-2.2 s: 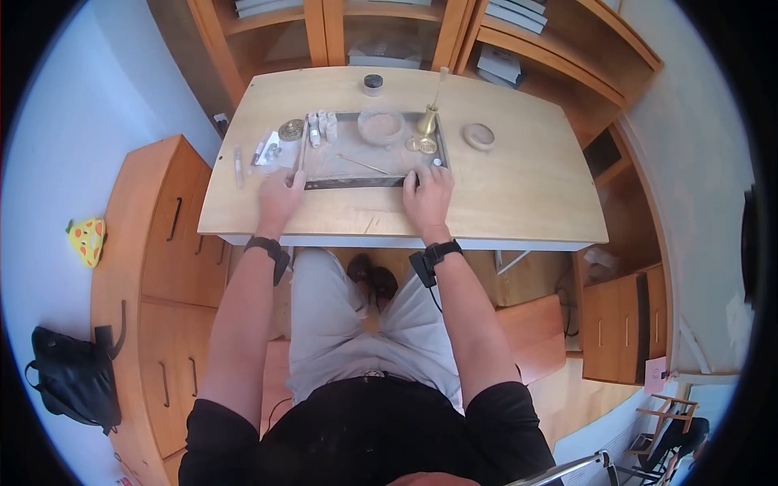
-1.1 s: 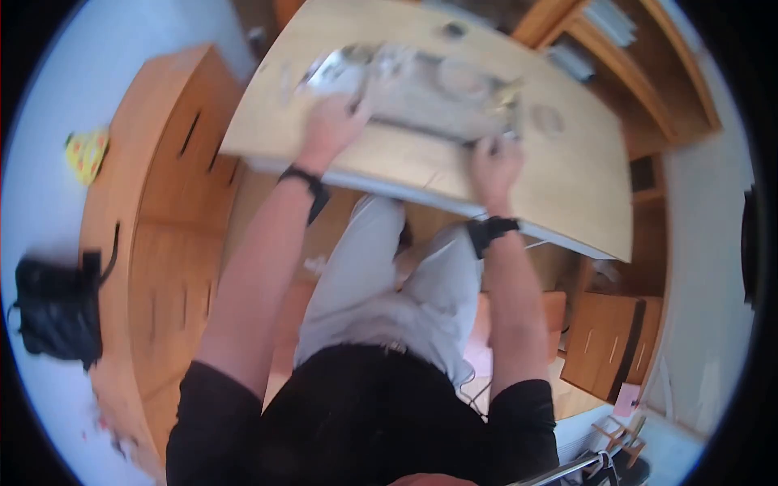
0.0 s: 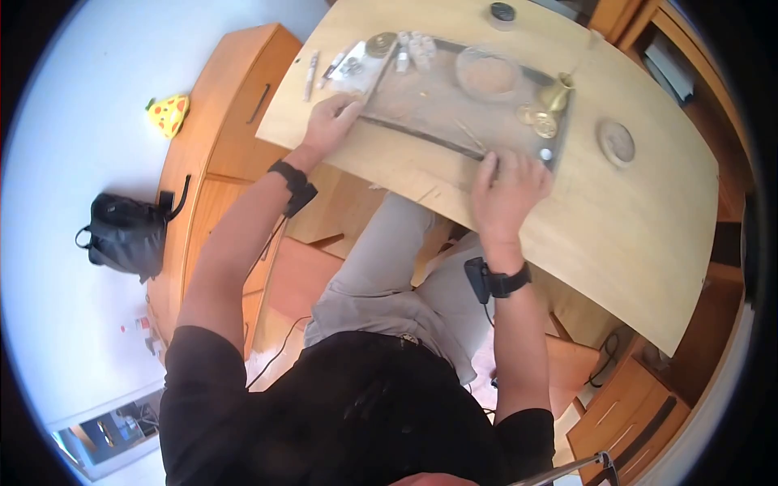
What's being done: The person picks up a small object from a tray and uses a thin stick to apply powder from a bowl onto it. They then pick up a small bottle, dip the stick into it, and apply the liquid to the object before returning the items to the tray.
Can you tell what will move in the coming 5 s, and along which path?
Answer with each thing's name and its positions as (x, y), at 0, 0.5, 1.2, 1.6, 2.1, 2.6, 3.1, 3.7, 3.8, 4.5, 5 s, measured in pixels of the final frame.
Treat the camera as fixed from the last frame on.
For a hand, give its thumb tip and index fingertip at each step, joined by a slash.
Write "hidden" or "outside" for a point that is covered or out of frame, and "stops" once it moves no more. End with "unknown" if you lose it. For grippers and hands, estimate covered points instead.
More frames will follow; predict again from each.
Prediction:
thin brass powder spoon: (464, 130) (464, 130) (464, 130) (464, 130) (464, 130) (458, 118) (477, 102) (482, 105) stops
small whitish vial: (423, 63) (423, 63) (423, 63) (423, 63) (423, 63) (423, 63) (423, 63) (432, 68) (434, 69) (445, 76) (443, 86)
left hand: (357, 106)/(357, 110) (358, 108)/(355, 116) (364, 112)/(359, 113) (363, 112)/(355, 115) (365, 110)/(358, 114) (364, 110)/(357, 114) (363, 109)/(357, 114) (404, 62)/(398, 49) (412, 61)/(405, 48) (435, 84)/(432, 65) (437, 90)/(428, 84)
right hand: (490, 156)/(495, 156) (493, 156)/(497, 154) (494, 160)/(498, 160) (492, 159)/(496, 162) (474, 137)/(489, 141) (482, 138)/(488, 137) (495, 136)/(505, 130) (499, 141)/(512, 146) stops

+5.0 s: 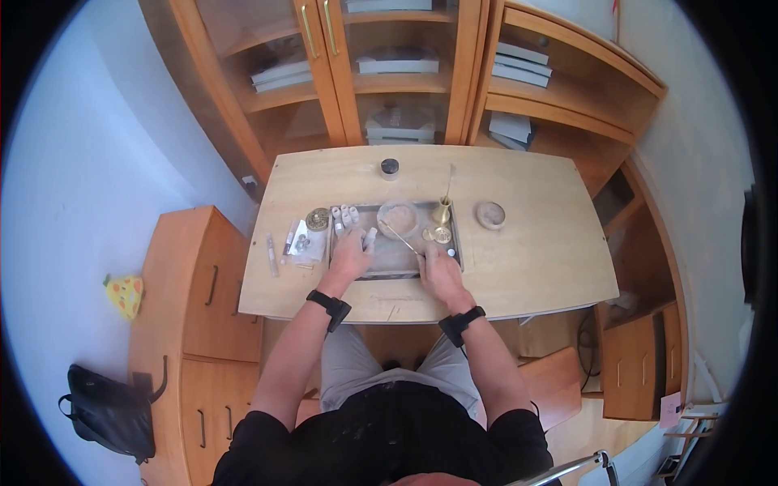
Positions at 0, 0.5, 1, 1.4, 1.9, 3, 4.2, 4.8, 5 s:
thin brass powder spoon: (404, 241) (421, 230) (416, 222) (421, 225) (425, 222) (400, 229) (408, 230) (416, 221) (420, 221)
right hand: (419, 257)/(427, 255) (431, 235)/(435, 234) (421, 219)/(420, 221) (429, 216)/(422, 227) (440, 215)/(430, 223) (405, 223)/(406, 227) (423, 219)/(418, 228) (425, 218)/(424, 220) (428, 218)/(426, 224)

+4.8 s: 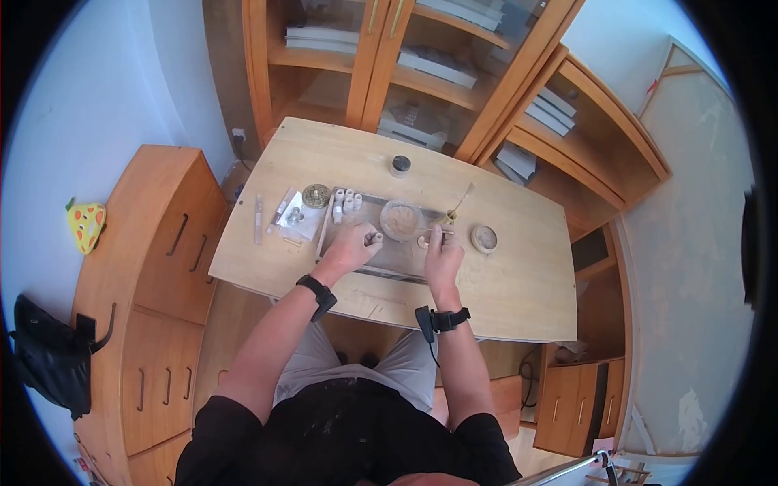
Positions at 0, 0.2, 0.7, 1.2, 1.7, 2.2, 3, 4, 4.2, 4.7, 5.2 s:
thin brass powder spoon: (427, 227) (427, 227) (427, 233) (412, 237) (424, 232) (428, 232) (409, 236) (427, 236) (414, 237) (418, 234) (424, 234)
right hand: (435, 227)/(432, 229) (434, 227)/(430, 232) (444, 229)/(433, 234) (426, 234)/(419, 236) (432, 231)/(427, 232) (441, 231)/(432, 232) (415, 235)/(413, 235) (440, 233)/(429, 234) (432, 234)/(422, 238) (423, 237)/(420, 234) (436, 232)/(426, 231)

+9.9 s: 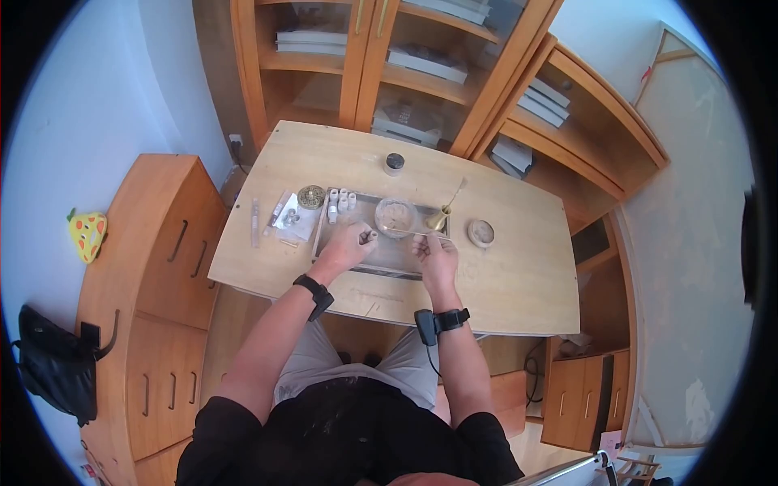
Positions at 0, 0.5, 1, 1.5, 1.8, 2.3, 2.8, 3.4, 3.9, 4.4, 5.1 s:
small whitish vial: (372, 236) (372, 235) (371, 235) (371, 236) (371, 236) (370, 235) (360, 219) stops
small whitish vial: (343, 204) (343, 204) (343, 204) (343, 204) (343, 204) (343, 204) hidden hidden hidden (347, 232) (372, 243)
left hand: (375, 242)/(368, 239) (375, 241)/(367, 239) (374, 241)/(368, 239) (374, 243)/(366, 240) (374, 242)/(366, 239) (374, 241)/(369, 238) (366, 224)/(360, 217) (348, 206)/(346, 196) (339, 207)/(339, 199) (350, 233)/(345, 227) (377, 248)/(372, 243)

